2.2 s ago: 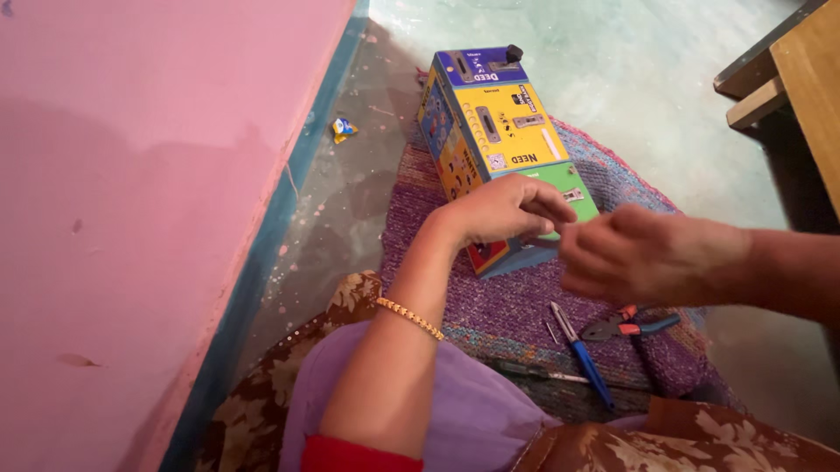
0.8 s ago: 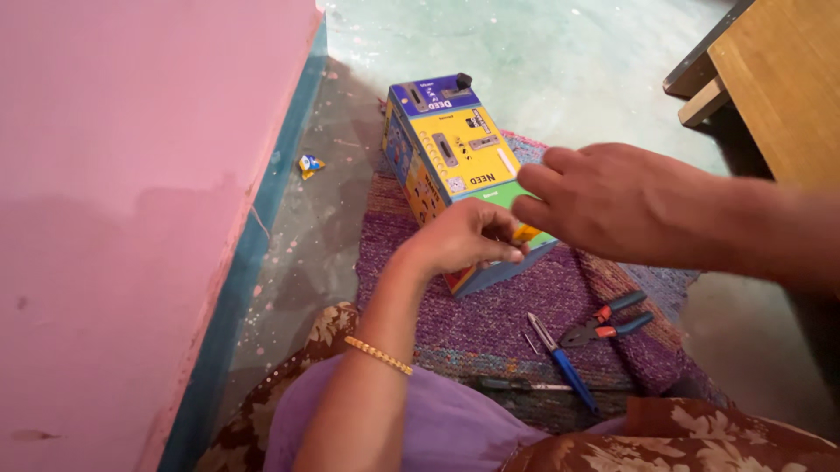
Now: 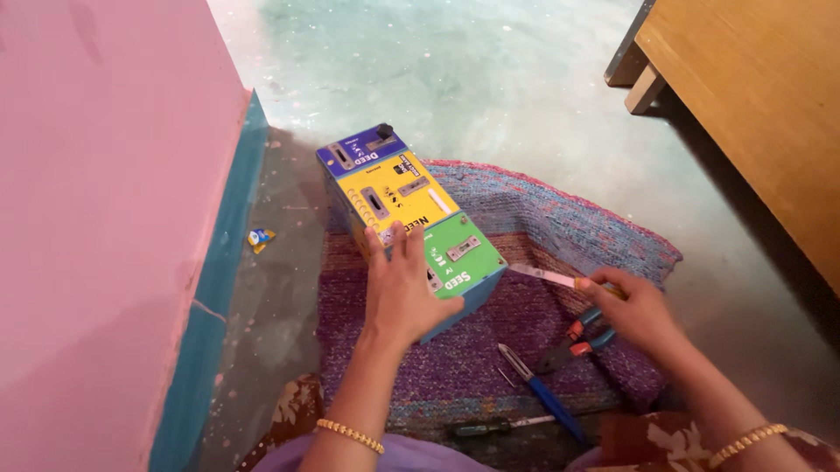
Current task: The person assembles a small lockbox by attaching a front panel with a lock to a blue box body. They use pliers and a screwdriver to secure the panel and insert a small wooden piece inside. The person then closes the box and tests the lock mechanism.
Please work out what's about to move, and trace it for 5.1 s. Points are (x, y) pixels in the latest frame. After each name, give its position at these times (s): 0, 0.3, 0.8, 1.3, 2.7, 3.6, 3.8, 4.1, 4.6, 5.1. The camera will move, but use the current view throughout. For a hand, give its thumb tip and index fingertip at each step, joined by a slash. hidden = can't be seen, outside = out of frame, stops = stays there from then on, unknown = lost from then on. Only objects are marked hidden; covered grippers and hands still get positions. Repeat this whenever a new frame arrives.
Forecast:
multicolored lockbox: (404, 216) (413, 215) (416, 214) (416, 212) (414, 211) (393, 209) (390, 210) (388, 211) (391, 210) (401, 213)
yellow-handled knife: (584, 285) (582, 287) (553, 298) (534, 297) (501, 338) (507, 211) (505, 209) (487, 194) (471, 199) (436, 233)
left hand: (460, 301)/(411, 226) (462, 300)/(417, 229) (449, 318)/(415, 231) (448, 318)/(415, 231) (442, 313)/(398, 219) (447, 310)/(377, 227) (447, 310)/(378, 229) (446, 310)/(377, 229) (447, 311)/(376, 223) (434, 297)/(388, 226)
right hand: (583, 284)/(589, 289) (579, 286)/(581, 298) (548, 292)/(546, 312) (526, 279)/(527, 302) (501, 335)/(500, 358) (427, 239)/(426, 235) (427, 238)/(426, 233) (425, 241)/(425, 233) (415, 237)/(438, 237) (442, 233)/(459, 237)

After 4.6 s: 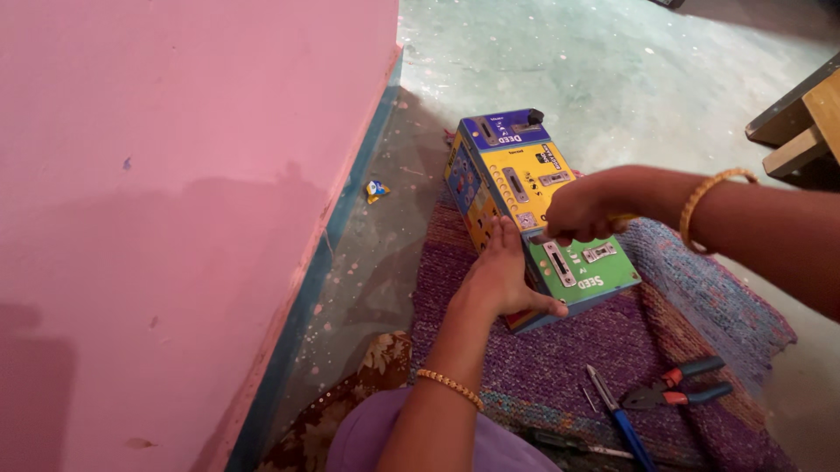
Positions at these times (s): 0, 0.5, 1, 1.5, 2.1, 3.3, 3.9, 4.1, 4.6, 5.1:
multicolored lockbox: (532, 207) (542, 212) (548, 206) (549, 210) (566, 212) (578, 209) (578, 211) (581, 209) (571, 207) (570, 206)
yellow-handled knife: (619, 218) (562, 242) (711, 361) (640, 279) hidden (646, 296) (659, 360) (673, 362) (625, 317) (609, 318)
left hand: (564, 320)/(503, 217) (554, 304)/(516, 222) (573, 316)/(527, 205) (542, 264)/(516, 212) (569, 315)/(544, 223) (575, 300)/(547, 223) (570, 305)/(555, 238) (574, 300)/(556, 239) (557, 322)/(556, 223) (560, 318)/(556, 223)
right hand: (544, 240)/(572, 246) (572, 243)/(584, 252) (652, 278)/(652, 298) (608, 297)/(621, 287) (629, 276)/(622, 266) (629, 274)/(635, 285) (639, 273)/(638, 277) (647, 269)/(651, 274) (640, 319)/(632, 321) (622, 318)/(620, 317)

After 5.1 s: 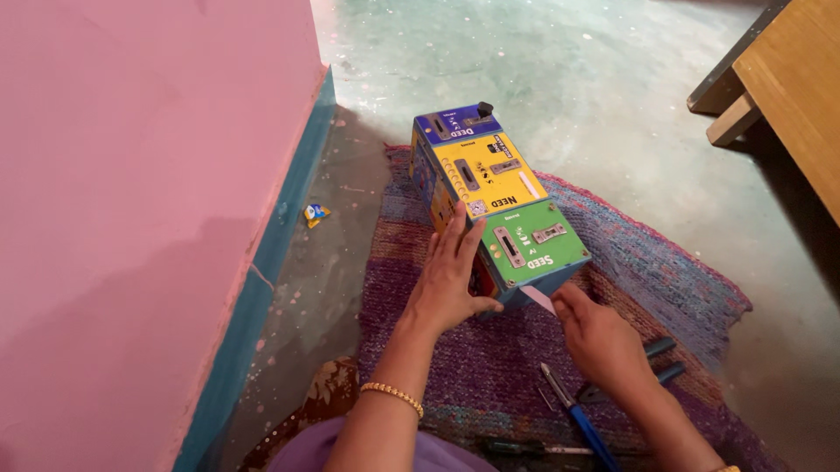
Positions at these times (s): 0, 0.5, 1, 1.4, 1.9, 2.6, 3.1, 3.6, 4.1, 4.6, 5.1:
multicolored lockbox: (492, 197) (490, 196) (490, 201) (493, 196) (481, 197) (466, 195) (472, 193) (475, 201) (483, 199) (492, 202) (500, 214)
yellow-handled knife: (549, 305) (528, 303) (565, 376) (586, 397) (566, 361) (581, 349) (591, 373) (542, 293) (645, 356) (598, 269) (580, 273)
left hand: (500, 312)/(481, 216) (498, 312)/(474, 216) (505, 309)/(469, 212) (512, 304)/(466, 211) (507, 301)/(468, 211) (506, 293)/(481, 228) (510, 294)/(482, 230) (521, 302)/(478, 221) (522, 296)/(480, 219) (511, 302)/(460, 223) (507, 330)/(438, 248)
right hand: (560, 304)/(561, 303) (537, 309)/(544, 311) (544, 295)/(535, 304) (535, 292)/(532, 303) (548, 279)/(538, 289) (559, 271)/(545, 281) (554, 275)/(543, 285) (548, 295)/(545, 299) (594, 251)/(595, 251) (566, 266)/(584, 265) (552, 310)/(573, 323)

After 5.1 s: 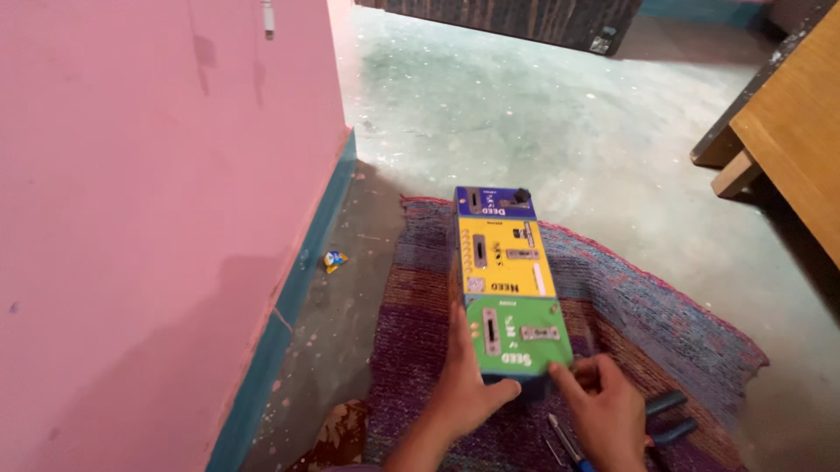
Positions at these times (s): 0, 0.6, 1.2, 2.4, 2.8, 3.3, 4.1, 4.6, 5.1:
multicolored lockbox: (508, 275) (492, 273) (504, 270) (509, 271) (506, 272) (497, 278) (493, 296) (490, 297) (500, 292)
yellow-handled knife: (583, 332) (561, 333) (570, 296) (613, 423) (617, 439) (625, 471) stops
left hand: (514, 387)/(451, 304) (452, 288)/(439, 276) (491, 305)/(458, 291) (523, 381)/(491, 287) (517, 377)/(484, 284) (492, 340)/(439, 315) (456, 325)/(431, 326) (461, 336)/(430, 320) (405, 286)/(422, 286)
right hand: (556, 368)/(576, 380) (543, 342)/(554, 339) (558, 310)/(580, 317) (578, 463)/(602, 453) (583, 378)/(579, 366) (542, 389)/(561, 368) (554, 360)/(555, 370) (534, 368)/(550, 336) (676, 326)/(650, 323)

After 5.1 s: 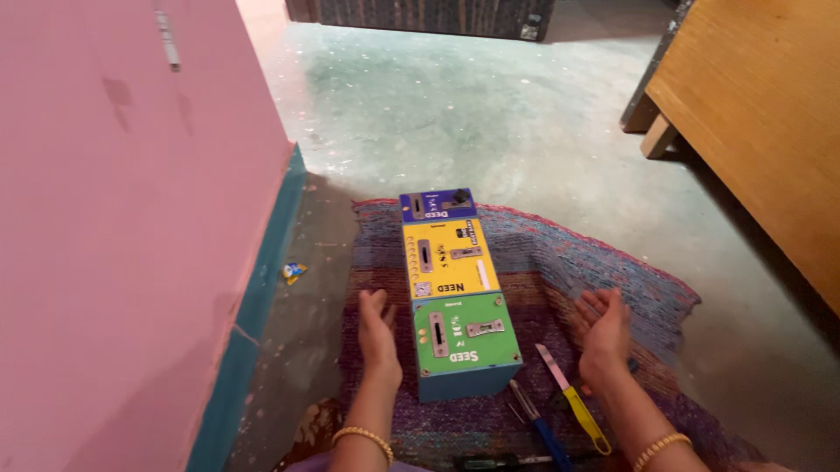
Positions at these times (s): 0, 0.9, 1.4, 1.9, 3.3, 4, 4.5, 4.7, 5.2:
multicolored lockbox: (453, 282) (443, 290) (434, 290) (439, 288) (436, 283) (442, 276) stops
red and blue handled pliers: (627, 368) (638, 383) (531, 361) (502, 363) (516, 337) (532, 303) (555, 294) (538, 300) (558, 296)
left hand: (363, 294)/(382, 289) (454, 401)/(385, 292) (437, 336)/(384, 299) (410, 309)/(384, 297) (423, 311)/(392, 298) (425, 303)/(395, 292) (420, 304)/(392, 289) stops
right hand: (606, 285)/(588, 285) (639, 391)/(627, 362) (532, 385)/(542, 335) (508, 373)/(522, 348) (522, 347)/(527, 336) (543, 325)/(530, 291) (542, 313)/(531, 281) (546, 323)/(530, 289) (557, 319)/(542, 282)

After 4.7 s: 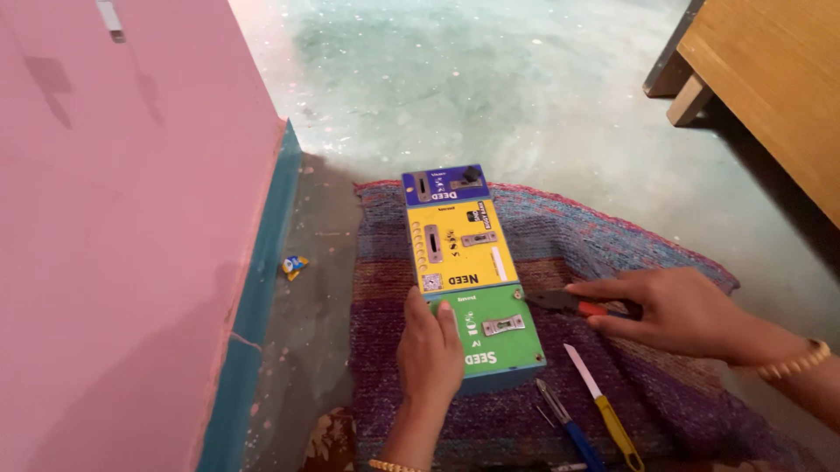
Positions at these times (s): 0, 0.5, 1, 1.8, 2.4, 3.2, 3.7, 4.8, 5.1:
multicolored lockbox: (466, 269) (465, 267) (466, 259) (463, 265) (467, 263) (463, 261) (468, 259) stops
red and blue handled pliers: (585, 304) (610, 300) (623, 303) (607, 341) (607, 341) (607, 341) (607, 341) (607, 341) hidden
left hand: (441, 303)/(413, 288) (440, 301)/(413, 284) (443, 296)/(418, 280) (424, 292)/(422, 260) (418, 317)/(443, 304) (490, 337)/(451, 319) (459, 316)/(461, 301) (515, 332)/(519, 279) (521, 315)/(511, 265)
right hand: (591, 327)/(569, 285) (605, 322)/(584, 278) (613, 310)/(622, 292) (468, 391)/(535, 302) (479, 374)/(537, 298) (493, 340)/(527, 289) (509, 345)/(545, 272) (545, 362)/(557, 267) (538, 337)/(562, 259)

